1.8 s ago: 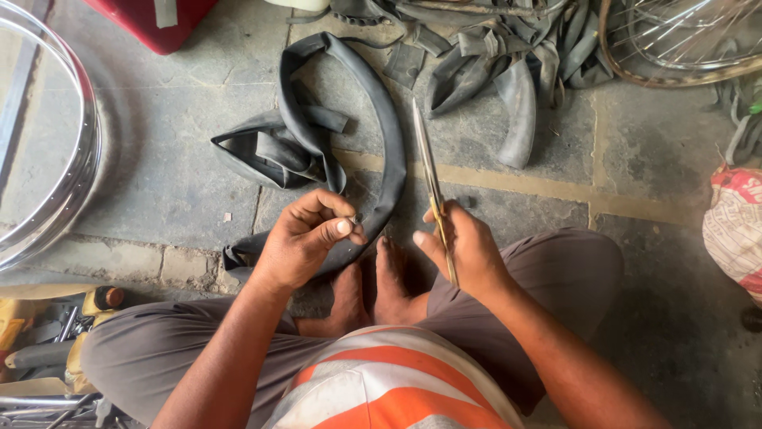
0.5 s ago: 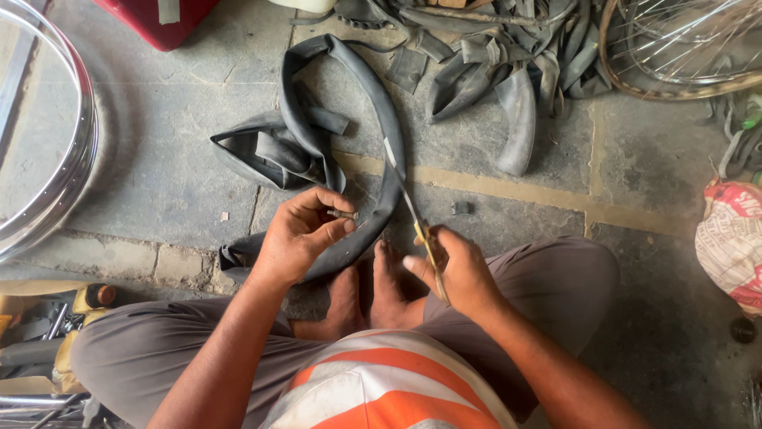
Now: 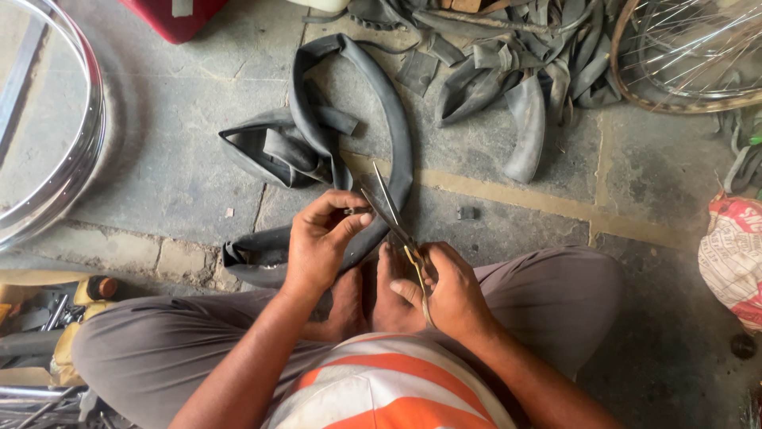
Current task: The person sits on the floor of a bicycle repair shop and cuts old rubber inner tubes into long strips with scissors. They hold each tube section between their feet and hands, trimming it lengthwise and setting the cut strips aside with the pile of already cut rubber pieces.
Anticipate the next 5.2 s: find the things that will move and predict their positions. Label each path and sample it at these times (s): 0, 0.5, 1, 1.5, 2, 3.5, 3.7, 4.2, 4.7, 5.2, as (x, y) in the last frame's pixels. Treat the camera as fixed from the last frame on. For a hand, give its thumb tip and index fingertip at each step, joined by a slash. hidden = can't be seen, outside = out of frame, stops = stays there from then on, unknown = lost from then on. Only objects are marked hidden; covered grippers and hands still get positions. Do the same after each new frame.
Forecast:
large brass-handled scissors: (404, 240) (396, 243) (393, 239) (423, 229) (400, 241) (402, 244) (400, 241) (418, 233) (404, 240) (405, 238)
small metal tube valve: (356, 211) (362, 226) (364, 224) (364, 216) (361, 224) (363, 222) (362, 227) (372, 216) (368, 224) (370, 225)
left hand: (367, 219)/(363, 207) (375, 227)/(371, 221) (377, 229)/(372, 220) (374, 223)/(371, 214) (375, 228)/(372, 220) (373, 225)/(370, 220) (375, 228)/(371, 223) (375, 225)/(372, 218) (379, 226)/(377, 221) (382, 225)/(380, 220)
right hand: (393, 285)/(416, 259) (382, 284)/(406, 257) (376, 282)/(401, 259) (399, 267)/(413, 251) (387, 277)/(409, 250) (394, 279)/(416, 254) (389, 275)/(413, 252) (404, 262)/(422, 255) (394, 274)/(420, 248) (400, 269)/(420, 252)

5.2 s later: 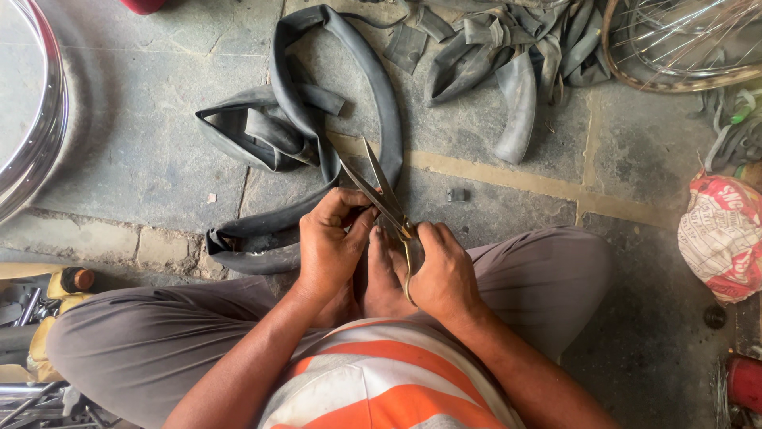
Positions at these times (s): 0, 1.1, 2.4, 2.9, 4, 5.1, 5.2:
large brass-handled scissors: (398, 222) (398, 218) (414, 200) (402, 214) (378, 224) (383, 208) (369, 206)
small metal tube valve: (362, 209) (355, 202) (357, 205) (355, 214) (341, 210) (317, 203) hidden
left hand: (374, 208)/(372, 203) (370, 200)/(362, 198) (345, 205)/(349, 199) (345, 211)/(350, 205) (351, 210)/(349, 200) (323, 209)/(325, 205) (283, 218)/(287, 215)
right hand: (393, 253)/(414, 235) (384, 246)/(413, 225) (400, 236)/(418, 221) (392, 255)/(410, 227) (363, 257)/(391, 236) (381, 240)/(405, 229) (369, 238)/(395, 225)

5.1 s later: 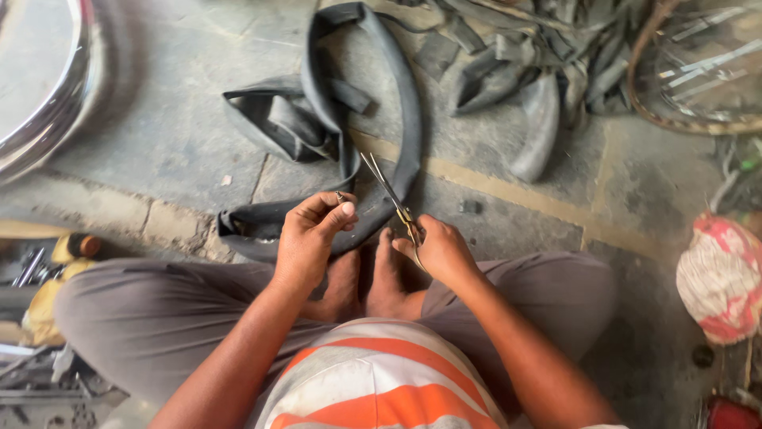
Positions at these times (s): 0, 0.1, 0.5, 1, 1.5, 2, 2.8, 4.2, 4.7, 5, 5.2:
large brass-handled scissors: (401, 211) (387, 208) (382, 205) (380, 206) (432, 185) (417, 186) (480, 139) (466, 193) (477, 31) outside outside
long black rubber inner tube: (405, 83) (405, 83) (405, 83) (405, 83) (406, 87) (404, 102) (442, 109) (462, 80) (346, 73) (333, 41) (319, 8)
left hand: (349, 206)/(350, 202) (309, 209)/(311, 207) outside (271, 220)/(258, 209) (335, 229)/(323, 221) (375, 247)/(375, 238) (290, 206)/(283, 208) (386, 236)/(378, 227) (269, 62)/(254, 41) unknown
right hand: (396, 243)/(420, 235) (384, 239)/(410, 229) (378, 234)/(403, 226) (371, 245)/(397, 233) (415, 212)/(435, 213) (397, 197)/(408, 208) (466, 167)/(478, 165) (441, 193)/(452, 215) (451, 21)/(458, 27) unknown

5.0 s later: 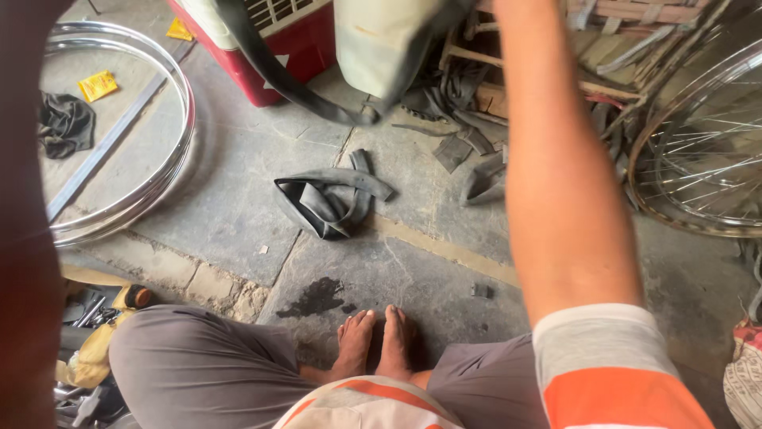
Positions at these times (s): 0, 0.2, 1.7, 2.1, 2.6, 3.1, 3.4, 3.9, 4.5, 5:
large brass-handled scissors: (488, 88) (501, 24) (343, 306) (342, 307) (346, 311) (342, 306) (341, 308) (363, 258) (392, 261) (374, 298)
long black rubber inner tube: (365, 145) (355, 123) (291, 125) (351, 123) (355, 126) (309, 121) (325, 122) (312, 122) stops

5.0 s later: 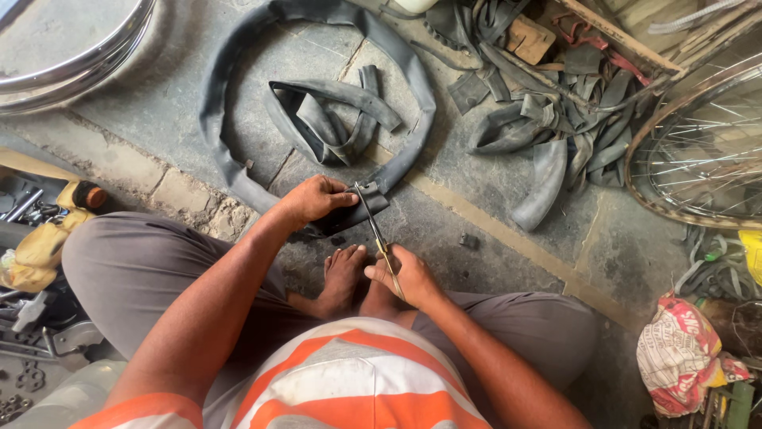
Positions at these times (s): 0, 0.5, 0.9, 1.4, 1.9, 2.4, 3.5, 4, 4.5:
large brass-handled scissors: (379, 236) (380, 236) (378, 236) (377, 241) (377, 242) (378, 240) (450, 217) (428, 194) (395, 168)
long black rubber inner tube: (333, 11) (327, 14) (338, 17) (351, 20) (352, 21) (351, 21) (371, 28) (295, 3) (317, 0)
left hand: (356, 199)/(355, 205) (356, 203)/(356, 206) (357, 203)/(357, 205) (356, 202)/(356, 204) (355, 199)/(355, 205) (360, 206)/(360, 211) (301, 202)/(301, 191) (268, 181)/(255, 165) (199, 202)/(163, 205)
right hand: (369, 272)/(382, 256) (367, 271)/(381, 256) (366, 272)/(381, 256) (370, 273)/(380, 261) (373, 275)/(383, 268) (369, 270)/(378, 269) (436, 240)/(451, 243) (416, 215)/(435, 216) (392, 185)/(404, 178)

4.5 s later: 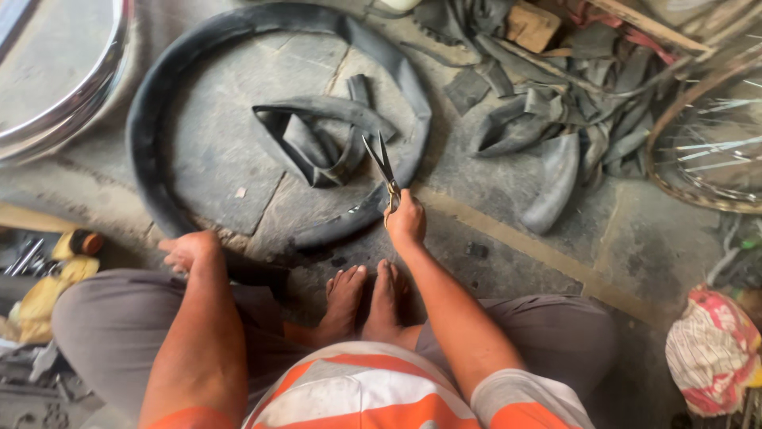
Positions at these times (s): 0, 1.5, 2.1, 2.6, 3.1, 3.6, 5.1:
large brass-handled scissors: (391, 184) (673, 90) (331, 196) (314, 198) (365, 239) (398, 306) (392, 302)
long black rubber inner tube: (292, 17) (419, 36) (399, 51) (387, 54) (386, 55) (379, 60) (301, 102)
left hand: (195, 236)/(160, 243) (288, 162)/(284, 145) (300, 242)/(305, 242) (306, 255)/(305, 252) (309, 254)/(311, 253) (308, 248)/(312, 249) (360, 286)/(366, 283)
right hand: (389, 201)/(402, 194) (647, 111)/(688, 91) (319, 223)/(329, 217) (307, 232)/(317, 219) (359, 273)/(361, 259) (413, 335)/(400, 330) (405, 333)/(401, 341)

